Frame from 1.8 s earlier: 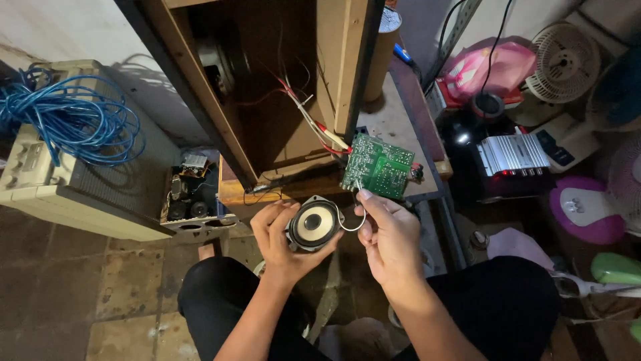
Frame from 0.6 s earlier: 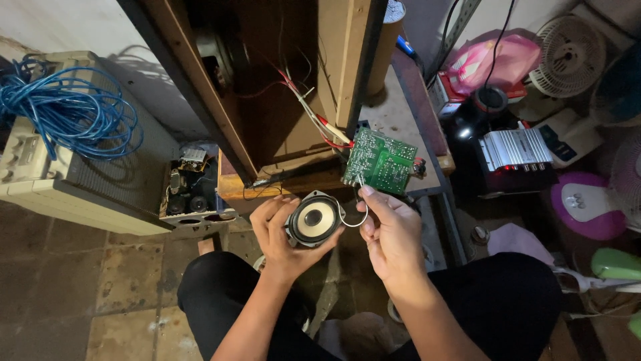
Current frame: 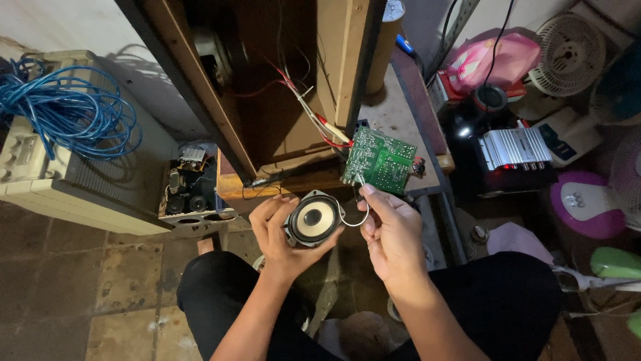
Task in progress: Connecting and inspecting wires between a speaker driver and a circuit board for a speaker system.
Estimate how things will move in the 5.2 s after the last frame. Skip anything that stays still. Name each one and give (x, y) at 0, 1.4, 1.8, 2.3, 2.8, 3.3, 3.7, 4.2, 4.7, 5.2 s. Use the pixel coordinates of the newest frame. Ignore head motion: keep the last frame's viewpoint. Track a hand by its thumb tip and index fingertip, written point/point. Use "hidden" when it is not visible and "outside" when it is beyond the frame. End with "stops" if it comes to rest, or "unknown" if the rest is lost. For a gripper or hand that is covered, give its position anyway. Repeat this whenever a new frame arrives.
right hand: (365, 188)/(362, 191) (367, 194)/(364, 197) (364, 190)/(359, 191) (366, 209)/(361, 201) (365, 212)/(363, 213) (362, 205)/(360, 208) (360, 203)/(358, 207) (357, 202)/(356, 207) (355, 202)/(353, 208) (356, 195)/(355, 201)

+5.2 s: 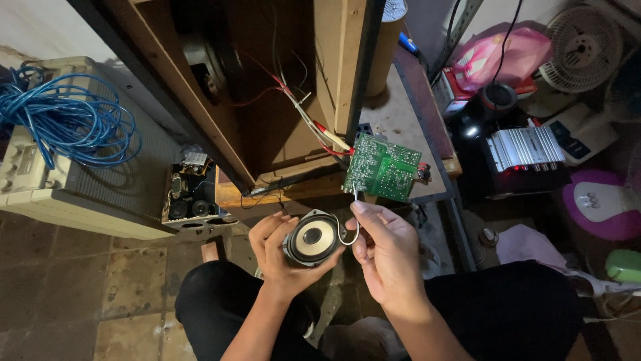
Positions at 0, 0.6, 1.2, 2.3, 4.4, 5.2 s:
small speaker driver with cream cone: (312, 237) (312, 237) (311, 237) (311, 239) hidden (284, 206)
right hand: (356, 206)/(356, 212) (355, 204)/(355, 210) (355, 203)/(355, 208) (358, 215)/(355, 217) outside outside

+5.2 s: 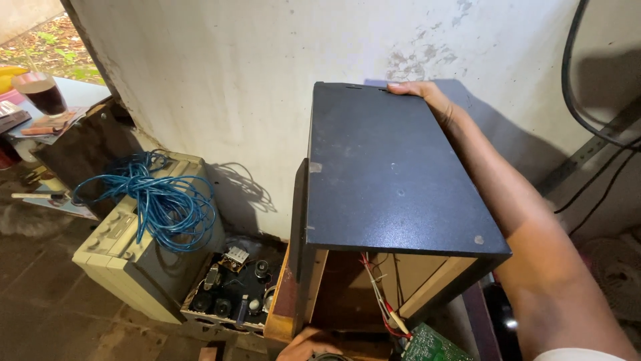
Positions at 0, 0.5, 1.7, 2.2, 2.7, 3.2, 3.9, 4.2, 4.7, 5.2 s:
small speaker driver with cream cone: (329, 358) (329, 358) outside outside outside outside outside outside outside outside
left hand: (330, 358)/(338, 348) outside/(343, 355) outside/(339, 351) outside outside outside outside outside outside outside
right hand: (389, 86)/(378, 95) (388, 86)/(377, 96) (388, 86)/(377, 101) (524, 125)/(524, 116) outside outside outside outside outside outside

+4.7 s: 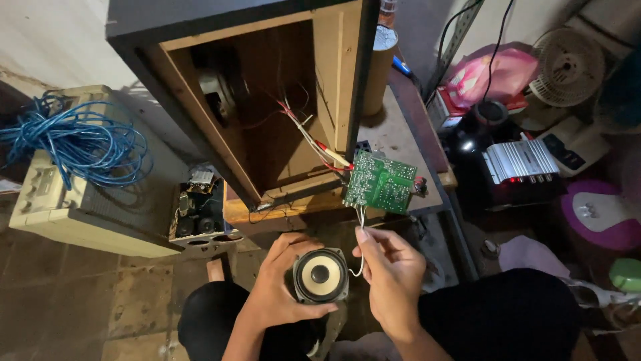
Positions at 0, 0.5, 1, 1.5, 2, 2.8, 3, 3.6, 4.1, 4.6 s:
right hand: (361, 234)/(356, 234) (352, 227)/(350, 227) (355, 229)/(352, 227) (353, 221)/(350, 223) (352, 223)/(348, 224) (353, 221)/(348, 223) (352, 221)/(348, 223) (352, 221)/(348, 224) (353, 224)/(349, 226) (361, 224)/(357, 228)

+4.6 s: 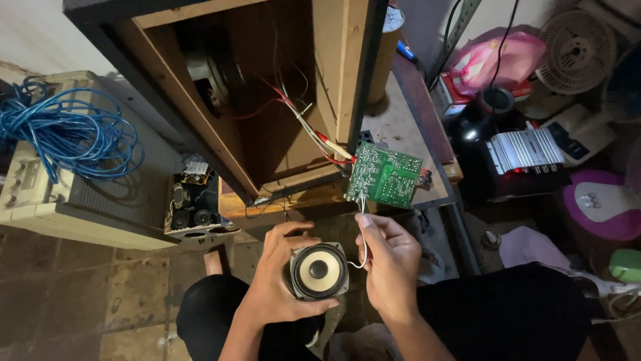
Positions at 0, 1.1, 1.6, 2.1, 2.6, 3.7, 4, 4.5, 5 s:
left hand: (337, 302)/(318, 241) (337, 302)/(319, 242) (336, 302)/(318, 242) (340, 304)/(321, 243) (339, 307)/(323, 247) (292, 241)/(304, 249) (300, 232)/(308, 241) (306, 234)/(314, 240) (294, 232)/(308, 241)
right hand: (363, 219)/(358, 223) (363, 222)/(358, 225) (377, 231)/(371, 224) (370, 234)/(367, 229) (369, 236)/(366, 233) outside outside outside outside

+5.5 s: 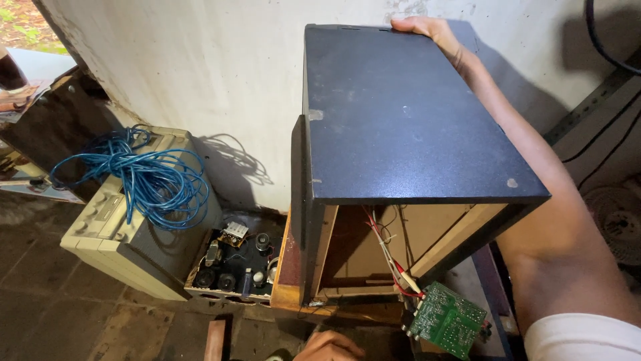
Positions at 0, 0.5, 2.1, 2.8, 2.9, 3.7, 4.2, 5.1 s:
left hand: (356, 358)/outside (361, 357)/outside outside outside outside outside outside outside

